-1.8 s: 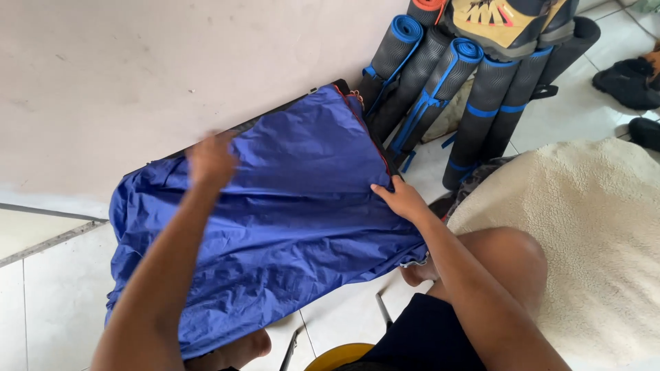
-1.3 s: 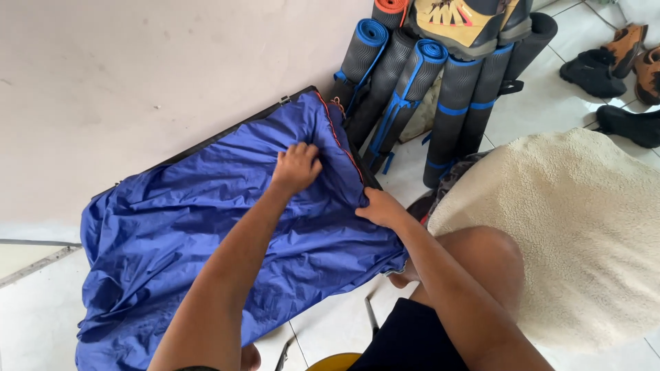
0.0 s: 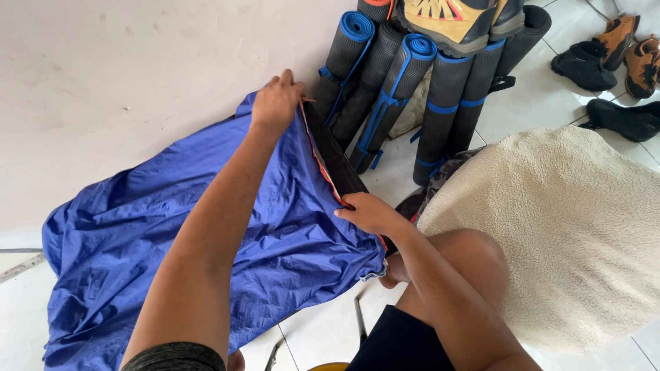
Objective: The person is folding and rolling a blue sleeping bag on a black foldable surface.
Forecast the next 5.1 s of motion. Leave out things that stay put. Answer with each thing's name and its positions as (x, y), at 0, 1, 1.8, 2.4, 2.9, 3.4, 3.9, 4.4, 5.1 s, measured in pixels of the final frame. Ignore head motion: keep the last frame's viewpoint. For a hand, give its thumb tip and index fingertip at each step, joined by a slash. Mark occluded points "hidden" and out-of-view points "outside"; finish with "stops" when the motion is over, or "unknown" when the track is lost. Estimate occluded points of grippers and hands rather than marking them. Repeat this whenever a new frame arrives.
blue sleeping bag: (211, 237) (216, 225) (224, 236) (206, 255) (213, 260) (233, 242) (231, 248) (237, 236) (229, 248)
left hand: (293, 93)/(295, 98) (288, 108)/(291, 113) (264, 152)/(266, 159) (242, 169)/(259, 156) (289, 162)/(276, 132) (295, 196)/(300, 172) (338, 200)/(336, 173) (327, 205)/(327, 175) (284, 195)/(283, 164)
right hand: (332, 211)/(340, 210) (380, 277)/(384, 265) (341, 229)/(341, 234) (310, 222)/(308, 217) (338, 248)/(327, 254) (371, 235)/(387, 247) (353, 201)/(354, 213) (370, 197)/(379, 186) (323, 216)/(325, 194)

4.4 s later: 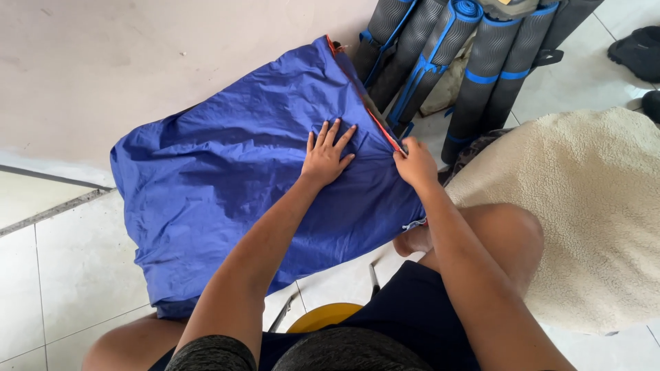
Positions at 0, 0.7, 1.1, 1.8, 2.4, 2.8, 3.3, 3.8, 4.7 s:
blue sleeping bag: (268, 175) (260, 183) (268, 181) (269, 178) (253, 192) (263, 189) (255, 199) (269, 189) (196, 218)
left hand: (353, 155)/(355, 127) (314, 141)/(316, 110) (329, 141)/(332, 119) (293, 190)/(294, 170) (215, 263)/(195, 238) (219, 259)/(198, 236) (158, 271)/(156, 293) (158, 296)/(166, 293) (62, 338)/(74, 333)
right hand: (394, 153)/(403, 145) (347, 166)/(352, 146) (457, 115)/(473, 113) (405, 140)/(412, 136) (386, 134)/(401, 141) (420, 111)/(420, 113) (365, 148)/(372, 131) (177, 339)/(135, 315) (155, 282)/(174, 269)

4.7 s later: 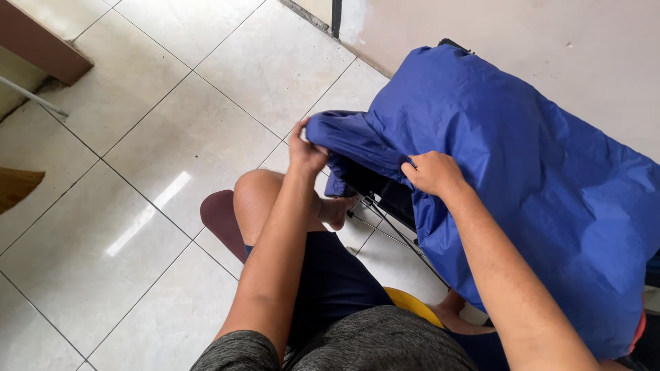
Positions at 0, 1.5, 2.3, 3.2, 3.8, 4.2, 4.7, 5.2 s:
blue sleeping bag: (505, 175) (513, 187) (523, 210) (508, 199) (576, 208) (529, 211) (529, 215) (545, 204)
left hand: (311, 118)/(316, 123) (412, 199)/(427, 198) (390, 171)/(379, 154) (333, 152)/(338, 150) (348, 161)/(365, 144) (349, 165)/(354, 149) (353, 153)/(368, 146) (349, 75)/(367, 61)
right hand: (407, 166)/(412, 170) (516, 129)/(524, 122) (609, 216)/(585, 212) (468, 169)/(476, 158) outside (606, 312)/(649, 313) (599, 322)/(623, 331) outside

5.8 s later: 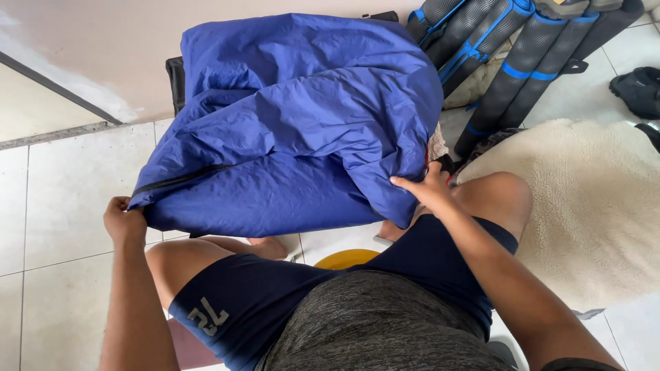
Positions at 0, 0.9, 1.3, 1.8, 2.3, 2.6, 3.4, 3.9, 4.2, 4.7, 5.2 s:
blue sleeping bag: (299, 129) (313, 84) (301, 40) (313, 108) (302, 114) (309, 114) (297, 119) (312, 92) outside (302, 108) (306, 117)
left hand: (136, 207)/(134, 205) (124, 110)/(129, 109) (82, 148)/(72, 137) (177, 212)/(168, 195) (132, 201)/(131, 193) (179, 206)/(178, 194) (141, 210)/(142, 200) (157, 157)/(161, 151) (9, 49)/(9, 38) (158, 231)/(164, 220) (191, 193)/(170, 201)
right hand: (390, 178)/(426, 169) (472, 4)/(469, 4) (474, 7)/outside (433, 123)/(445, 122) (436, 123)/(451, 130) (438, 147)/(445, 139) (415, 177)/(435, 140) (468, 85)/(473, 88) outside (449, 107)/(449, 87) (442, 115)/(460, 114)

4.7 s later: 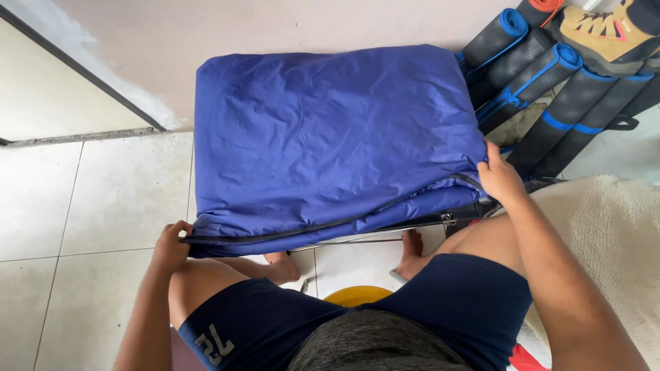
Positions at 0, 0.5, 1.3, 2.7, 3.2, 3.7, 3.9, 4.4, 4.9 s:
blue sleeping bag: (335, 146) (338, 155) (337, 154) (331, 153) (331, 151) (340, 138) (346, 130) (347, 137) (346, 143)
left hand: (184, 245)/(191, 236) (220, 215)/(200, 219) (240, 245)/(236, 214) (310, 242)/(322, 214) (425, 151)/(457, 143) (436, 68)/(434, 70) (421, 30)/(427, 22) (438, 113)/(439, 93) (451, 238)/(470, 200)
right hand: (484, 162)/(485, 141) (475, 167)/(495, 167) (475, 190)/(480, 188) (447, 165)/(450, 157) (464, 174)/(475, 162) (472, 172)/(477, 179) (471, 178)/(476, 188) (462, 185)/(475, 177) (480, 186)/(488, 185)

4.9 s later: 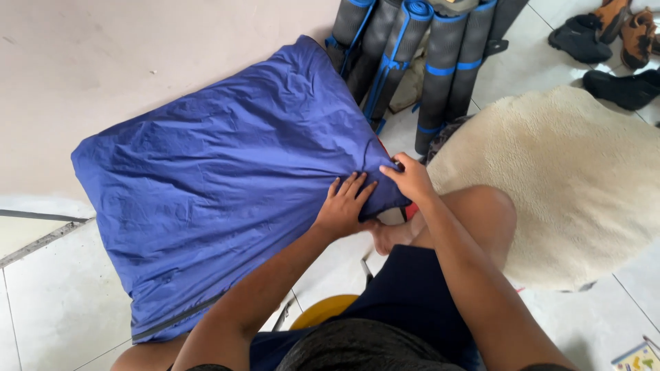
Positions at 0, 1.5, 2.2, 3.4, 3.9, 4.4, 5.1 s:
blue sleeping bag: (235, 180) (237, 188) (233, 200) (228, 185) (223, 178) (233, 169) (212, 170)
left hand: (373, 227)/(376, 184) (382, 212)/(375, 174) (283, 266)/(301, 231) (119, 333)/(123, 315) (84, 336)/(96, 324) (120, 304)/(128, 284) (80, 312)/(95, 277)
right hand: (380, 167)/(389, 161) (403, 177)/(412, 171) (405, 174)/(402, 160) (398, 174)/(375, 156) (405, 172)/(389, 163) (392, 161)/(371, 155) (380, 146)/(350, 129)

